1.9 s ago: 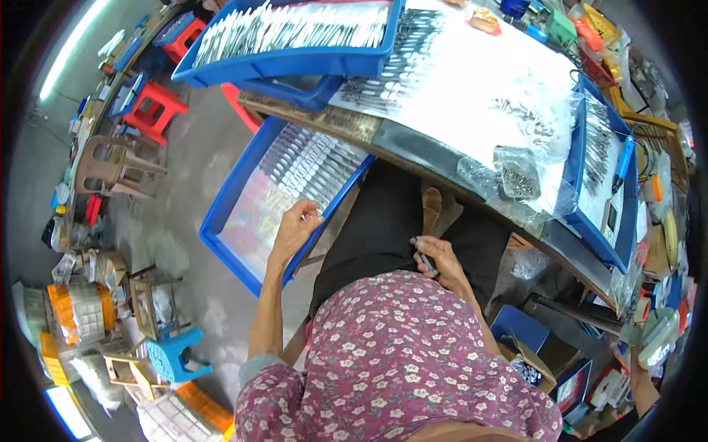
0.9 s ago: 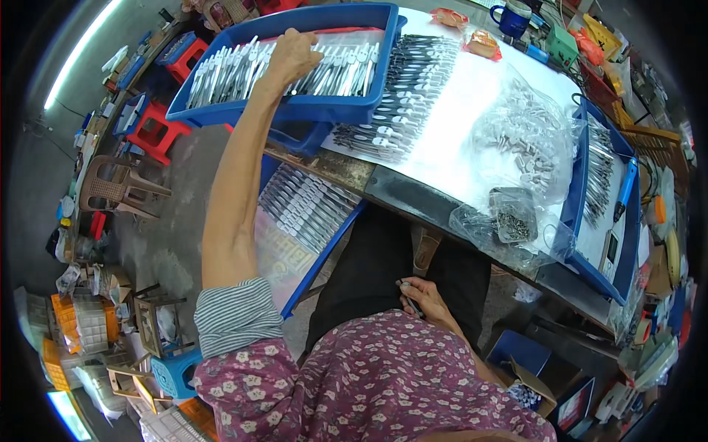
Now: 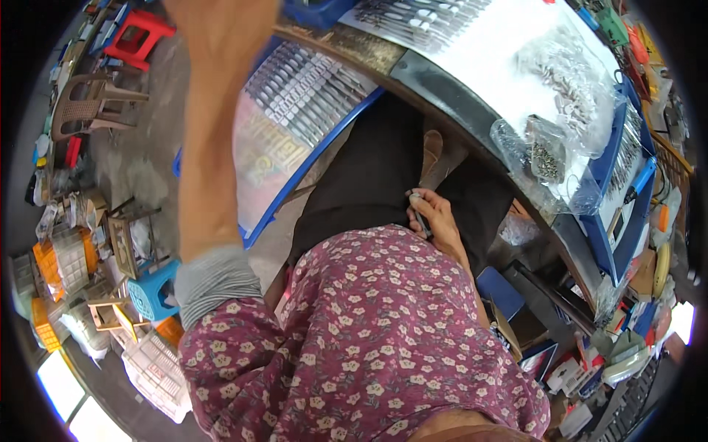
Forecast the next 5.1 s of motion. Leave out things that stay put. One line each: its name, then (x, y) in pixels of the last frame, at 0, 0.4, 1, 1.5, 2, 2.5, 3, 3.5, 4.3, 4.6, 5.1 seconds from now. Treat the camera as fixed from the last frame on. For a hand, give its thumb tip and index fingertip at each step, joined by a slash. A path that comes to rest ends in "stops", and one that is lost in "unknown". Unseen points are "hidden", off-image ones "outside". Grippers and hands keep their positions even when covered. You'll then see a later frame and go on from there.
silver drawing compass with white top: hidden (363, 164) (366, 169) (369, 171) (367, 177) (367, 177) (369, 176) (368, 173) (372, 179) stops
left hand: outside (374, 165)/(380, 151) (379, 168)/(381, 155) (378, 169)/(382, 158) (381, 172)/(382, 158) (381, 170)/(383, 159) (383, 171)/(385, 160) (381, 167)/(380, 157) (388, 173)/(388, 166) stops
right hand: (414, 199)/(406, 197) (417, 200)/(410, 196) (414, 209)/(407, 195) (413, 217)/(411, 197) (405, 212)/(402, 198) (419, 205)/(408, 194) (418, 209)/(408, 199) (413, 207)/(404, 195) (408, 222)/(409, 203) (404, 217)/(406, 202) (417, 206)/(408, 199)

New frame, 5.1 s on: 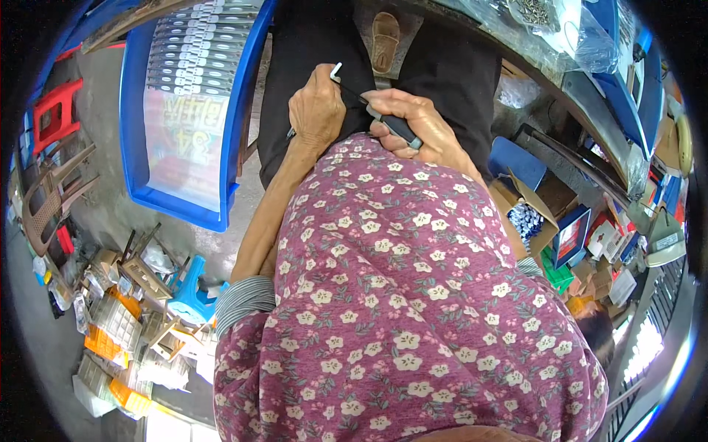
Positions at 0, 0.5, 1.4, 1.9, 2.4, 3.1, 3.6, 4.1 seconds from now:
small screwdriver with black and grey handle: (386, 119) (386, 121) (393, 116) (408, 121) (406, 116) stops
silver drawing compass with white top: (316, 97) (315, 95) (321, 96) (307, 81) (180, 112) (214, 96) (220, 95) (226, 95)
left hand: (331, 79)/(330, 72) (333, 76)/(328, 70) (343, 77)/(337, 70) (319, 70)/(310, 57) (160, 103)/(158, 97) (190, 93)/(187, 95) (197, 90)/(195, 92) (203, 93)/(198, 94)
right hand: (377, 103)/(366, 99) (380, 96)/(362, 96) (384, 95)/(368, 89) (396, 105)/(385, 97) (391, 98)/(379, 91) stops

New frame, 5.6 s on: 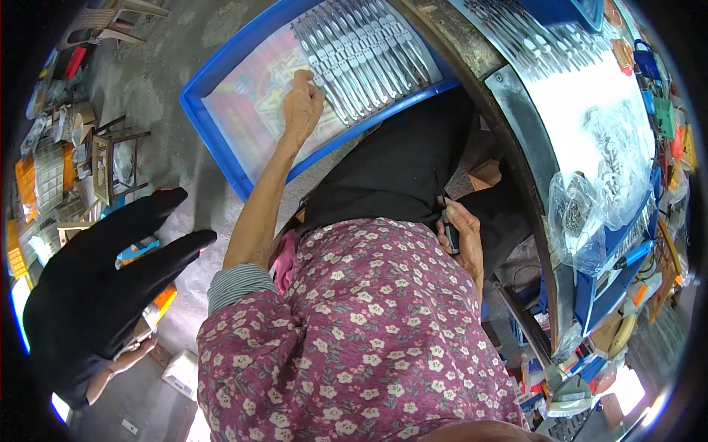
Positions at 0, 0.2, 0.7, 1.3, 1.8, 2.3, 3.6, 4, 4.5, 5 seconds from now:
left hand: (319, 92)/(310, 77) (320, 94)/(309, 77) (322, 97)/(310, 79) (324, 100)/(313, 80) (327, 102)/(314, 79) (330, 106)/(314, 80) (347, 119)/(342, 112) stops

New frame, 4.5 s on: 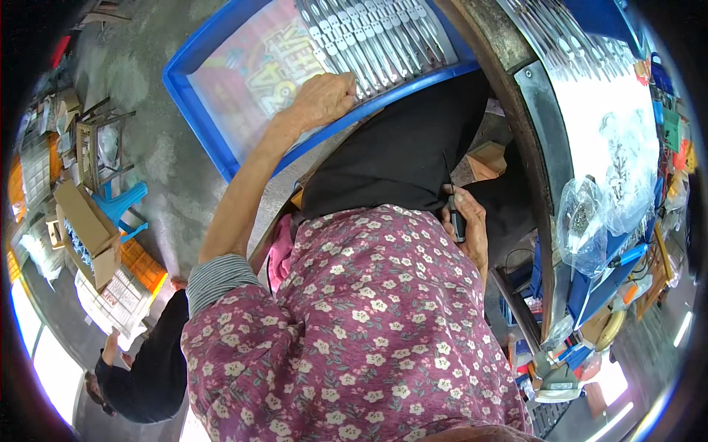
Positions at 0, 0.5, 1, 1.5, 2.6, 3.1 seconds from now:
silver drawing compass with white top: (335, 70) (339, 73) (335, 67) (345, 78) (419, 87) (419, 87)
left hand: (350, 98)/(345, 93) (350, 98)/(342, 91) (350, 100)/(343, 94) (346, 101)/(342, 94) (324, 80)/(307, 53) (316, 73)/(303, 51)

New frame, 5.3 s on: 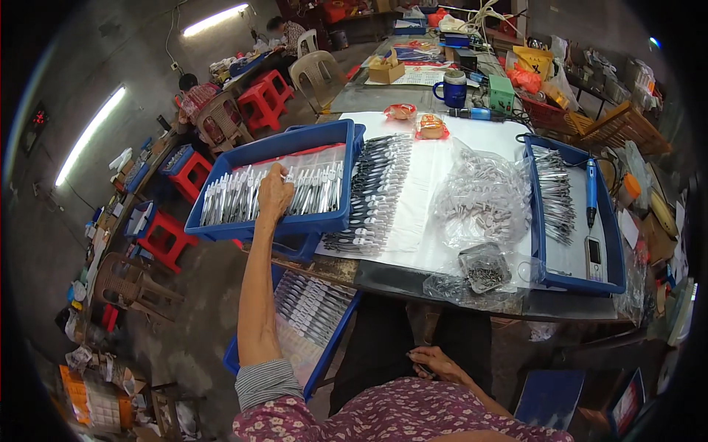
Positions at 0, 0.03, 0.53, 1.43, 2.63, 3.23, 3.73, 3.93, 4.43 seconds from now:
silver drawing compass with white top: (282, 189) (282, 189) (278, 177) (369, 347) (375, 350) stops
left hand: (284, 184)/(283, 173) (284, 184)/(283, 173) (279, 175)/(275, 167) (373, 348)/(374, 340) (382, 345)/(379, 341) (386, 349)/(380, 343) (386, 347)/(379, 341) stops

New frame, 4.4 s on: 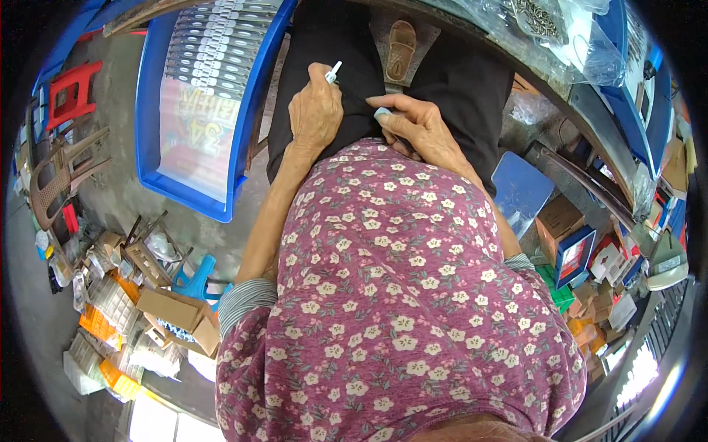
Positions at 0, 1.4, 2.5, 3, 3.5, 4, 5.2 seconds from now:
small screwdriver with black and grey handle: (386, 117) (378, 109) (402, 120) stops
silver drawing compass with white top: (321, 92) (328, 101) (328, 100) (236, 86) (173, 105) (186, 86) (187, 89)
left hand: (332, 83)/(324, 73) (348, 87)/(341, 81) (351, 81)/(342, 77) (249, 80)/(247, 77) (170, 125)/(172, 120) (195, 94)/(193, 91) (198, 93)/(193, 94)
right hand: (382, 116)/(371, 105) (390, 128)/(376, 103) (396, 112)/(386, 102) (398, 115)/(387, 106) (397, 107)/(388, 108) stops

